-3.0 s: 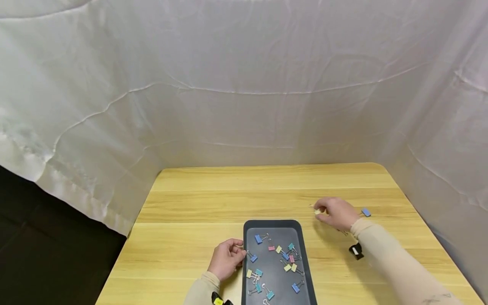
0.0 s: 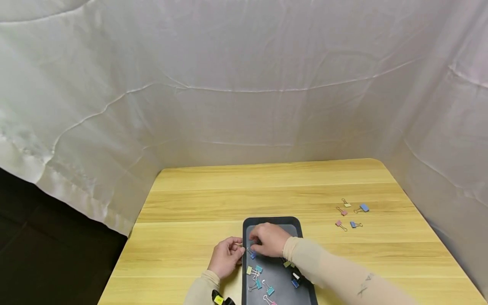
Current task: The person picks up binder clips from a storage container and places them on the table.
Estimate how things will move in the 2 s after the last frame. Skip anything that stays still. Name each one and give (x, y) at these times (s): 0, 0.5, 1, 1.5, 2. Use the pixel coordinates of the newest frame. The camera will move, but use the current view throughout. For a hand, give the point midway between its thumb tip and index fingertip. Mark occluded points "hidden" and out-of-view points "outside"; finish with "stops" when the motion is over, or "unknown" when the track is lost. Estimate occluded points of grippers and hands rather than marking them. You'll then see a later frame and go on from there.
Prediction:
right hand: (252, 244) (250, 273) (250, 273) (248, 267) unknown

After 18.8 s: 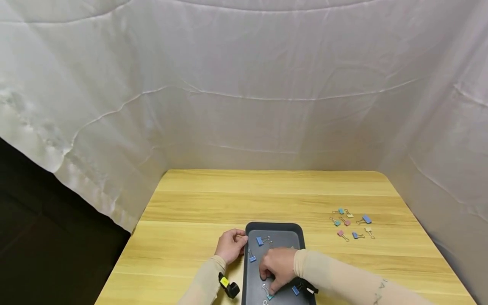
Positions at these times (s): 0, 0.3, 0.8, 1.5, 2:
teal binder clip: (270, 297) (269, 294) (259, 294) (262, 273) hidden
right hand: (268, 286) (270, 293) (261, 294) (266, 272) unknown

